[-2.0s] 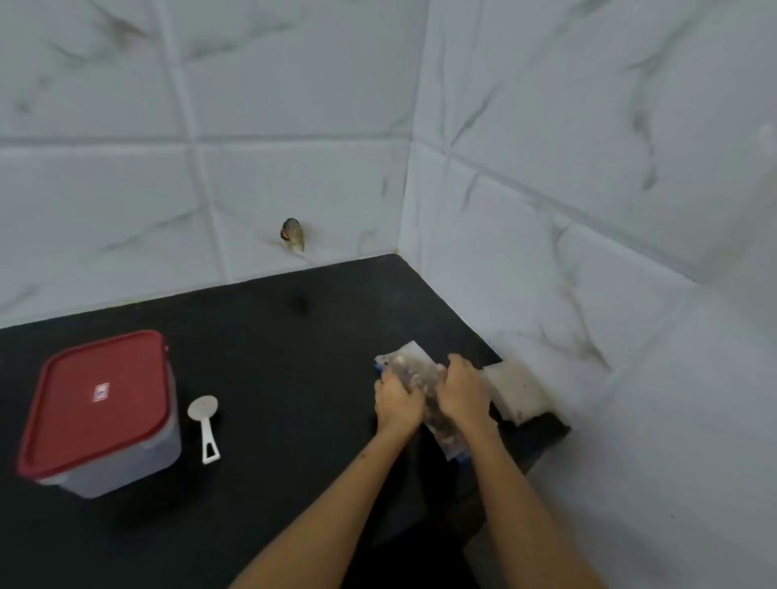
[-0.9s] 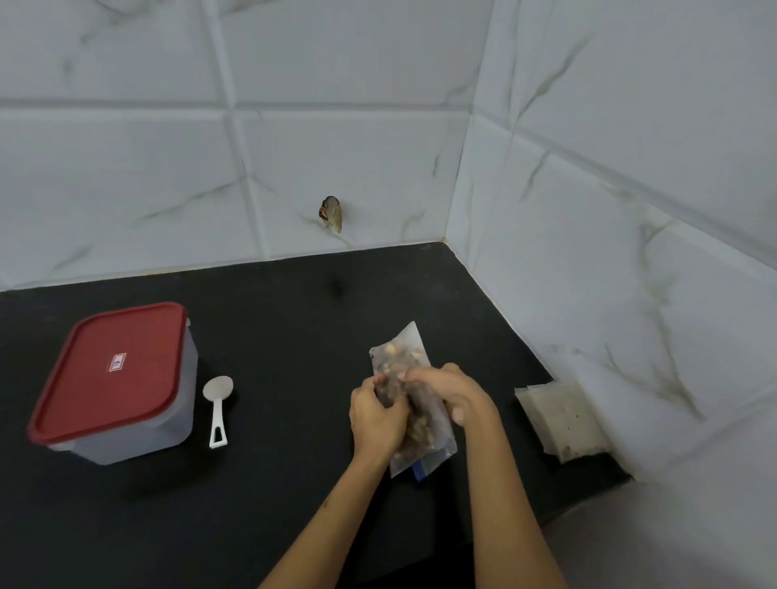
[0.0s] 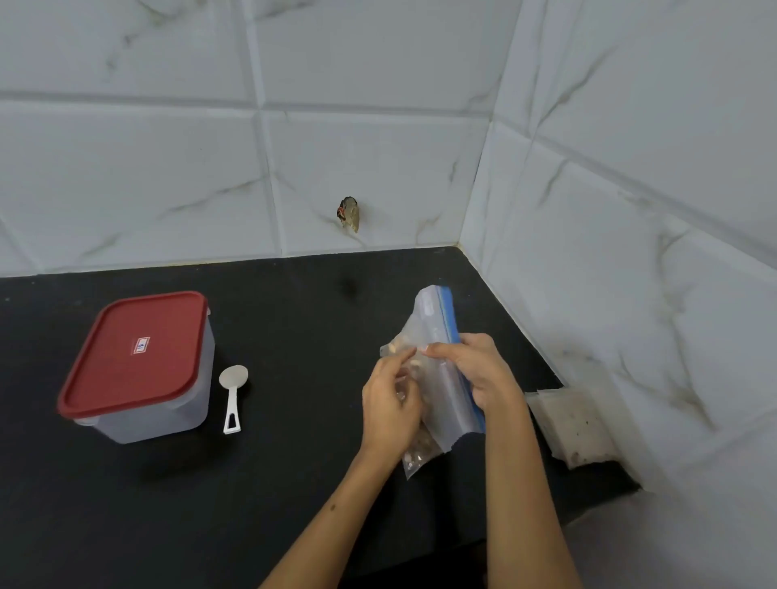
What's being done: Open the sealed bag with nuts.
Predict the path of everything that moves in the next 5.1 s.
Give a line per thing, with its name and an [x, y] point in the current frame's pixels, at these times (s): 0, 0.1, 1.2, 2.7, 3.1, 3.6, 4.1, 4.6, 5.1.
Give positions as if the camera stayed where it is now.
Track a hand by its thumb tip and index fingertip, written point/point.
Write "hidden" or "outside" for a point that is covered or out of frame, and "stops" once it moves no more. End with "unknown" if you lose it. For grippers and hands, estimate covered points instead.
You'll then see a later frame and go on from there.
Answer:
clear zip bag of nuts with blue seal: [435, 384] [437, 381] [411, 391] [411, 391] [413, 393] [421, 389] [422, 386] [418, 372] [407, 357]
left hand: [408, 376]/[417, 346] [410, 365]/[418, 336] [406, 316]/[418, 322] [400, 323]/[403, 315] [409, 343]/[411, 308] [394, 356]/[414, 318] [399, 356]/[406, 314] [407, 355]/[399, 326] [375, 342]/[382, 322]
right hand: [421, 351]/[429, 345] [421, 345]/[428, 338] [413, 307]/[407, 305] [418, 317]/[414, 307] [425, 335]/[421, 303] [447, 343]/[443, 305] [437, 370]/[428, 342] [437, 367]/[437, 324] [434, 357]/[431, 308]

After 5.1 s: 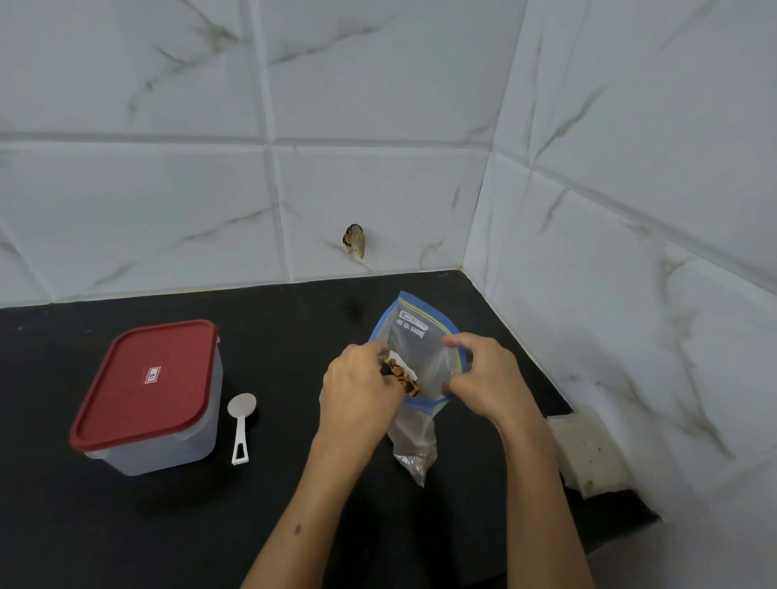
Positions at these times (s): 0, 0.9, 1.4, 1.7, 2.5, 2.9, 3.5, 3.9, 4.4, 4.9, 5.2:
left hand: [385, 371]/[392, 351] [400, 295]/[400, 303] [397, 312]/[409, 315] [397, 311]/[408, 317] [391, 346]/[386, 358] [390, 360]/[398, 358] [379, 336]/[397, 348] [385, 340]/[405, 349] [425, 376]/[409, 382] [422, 411]/[424, 400] [419, 420]/[425, 405]
right hand: [444, 385]/[439, 335] [408, 294]/[403, 297] [415, 304]/[409, 312] [409, 306]/[401, 313] [449, 340]/[448, 348] [443, 349]/[425, 350] [433, 332]/[409, 343] [429, 331]/[410, 340] [429, 391]/[444, 413] [445, 387]/[438, 381] [449, 407]/[423, 395]

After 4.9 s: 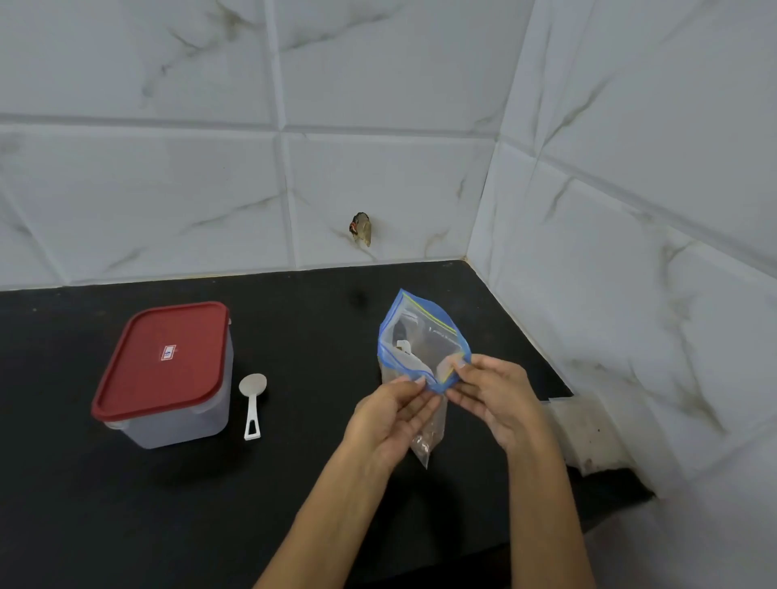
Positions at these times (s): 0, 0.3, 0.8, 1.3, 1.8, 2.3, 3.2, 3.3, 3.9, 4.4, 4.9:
clear zip bag of nuts with blue seal: [420, 364] [417, 368] [420, 376] [423, 382] [428, 380] [431, 384] [441, 393] stops
left hand: [430, 387]/[431, 377] [426, 396]/[433, 381] [425, 420]/[434, 391] [401, 368]/[406, 375] [390, 347]/[404, 356] [402, 355]/[414, 358] [434, 316]/[427, 306] [436, 330]/[421, 300] [411, 318]/[413, 306] [421, 313]/[410, 305] [409, 316]/[419, 327]
right hand: [452, 365]/[445, 360] [455, 384]/[431, 373] [462, 381]/[440, 377] [463, 353]/[459, 358] [459, 348]/[440, 351] [468, 360]/[456, 348] [479, 354]/[468, 353] [472, 347]/[471, 354] [443, 336]/[467, 304] [443, 310]/[439, 306] [432, 320]/[430, 329]

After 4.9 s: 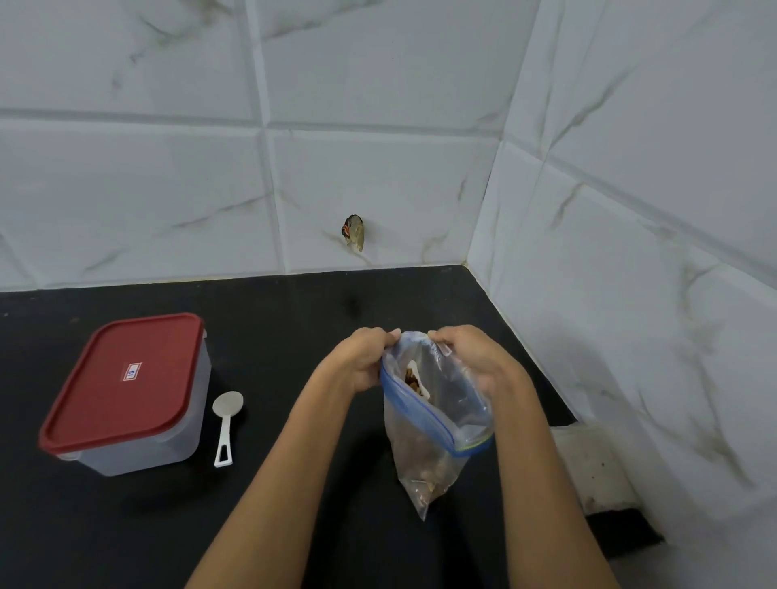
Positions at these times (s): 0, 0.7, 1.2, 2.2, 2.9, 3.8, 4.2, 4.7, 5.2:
clear zip bag of nuts with blue seal: [431, 419] [430, 421] [434, 427] [423, 422] [423, 435] [418, 430] stops
left hand: [398, 334]/[408, 349] [412, 327]/[382, 362] [419, 387]/[405, 405] [384, 422]/[403, 403] [392, 368]/[356, 391] [390, 395]/[383, 391] [400, 367]/[394, 362] [396, 358]/[404, 374] [391, 351]/[360, 366]
right hand: [422, 339]/[420, 350] [442, 346]/[439, 358] [468, 416]/[477, 416] [458, 431]/[446, 410] [452, 378]/[457, 405] [448, 401]/[441, 372] [421, 367]/[424, 352] [425, 356]/[420, 371] [445, 358]/[453, 373]

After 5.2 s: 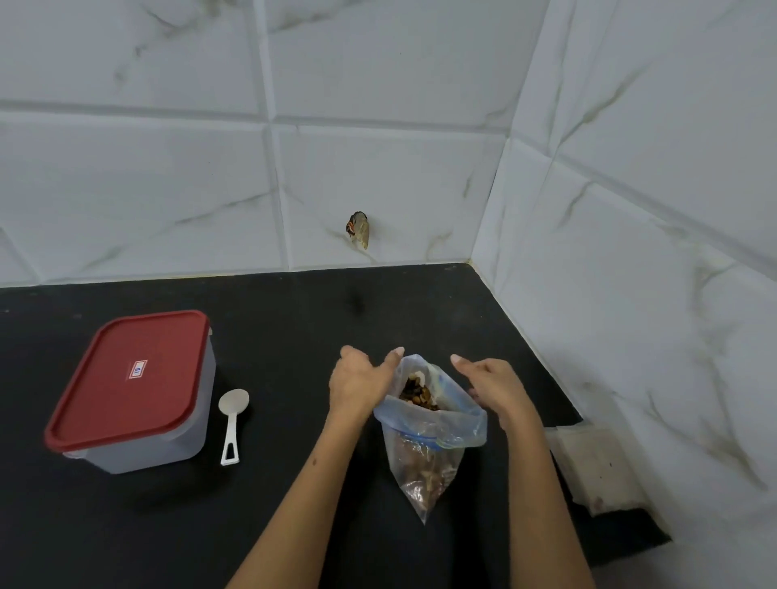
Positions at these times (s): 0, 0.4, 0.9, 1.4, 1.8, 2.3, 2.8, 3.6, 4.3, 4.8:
left hand: [398, 350]/[367, 364] [409, 402]/[392, 420] [409, 420]/[407, 413] [400, 429]/[413, 413] [394, 384]/[399, 410] [393, 390]/[406, 395] [408, 351]/[392, 366] [393, 366]/[382, 371] [439, 413]/[416, 424] [424, 410]/[418, 415]
right hand: [453, 357]/[461, 372] [464, 417]/[482, 427] [467, 418]/[467, 413] [466, 441]/[459, 424] [471, 393]/[479, 390] [463, 381]/[456, 394] [444, 367]/[455, 358] [427, 366]/[427, 381] [448, 417]/[470, 430] [456, 421]/[461, 416]

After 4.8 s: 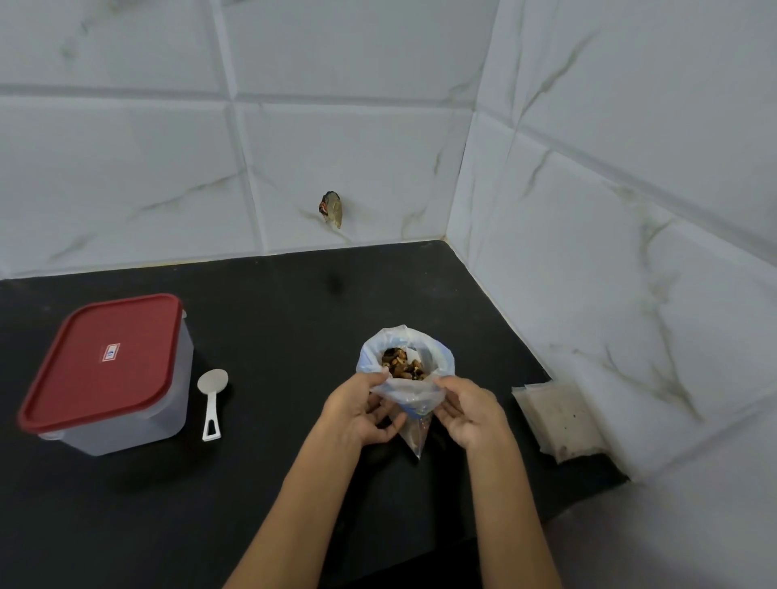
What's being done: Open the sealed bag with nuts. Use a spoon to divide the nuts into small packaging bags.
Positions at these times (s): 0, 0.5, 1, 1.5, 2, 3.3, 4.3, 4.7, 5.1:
clear zip bag of nuts with blue seal: [407, 379] [399, 379] [404, 387] [406, 392] [425, 403] stops
white plastic measuring spoon: [211, 401] [211, 401] [211, 401] [211, 401] [211, 401] [211, 401] [282, 372] [324, 400] [317, 397]
left hand: [397, 376]/[393, 381] [376, 403]/[380, 387] [392, 388]/[359, 372] [397, 404]/[378, 368] [408, 392]/[401, 379] [321, 337]/[312, 332] [256, 361]/[280, 373] [309, 389]/[321, 401] [317, 356]/[320, 380]
right hand: [429, 384]/[433, 380] [432, 406]/[424, 394] [446, 371]/[458, 372] [441, 386]/[447, 371] [456, 386]/[447, 372] [426, 340]/[433, 321] [276, 396]/[283, 385] [323, 423]/[328, 415] [345, 402]/[342, 396]

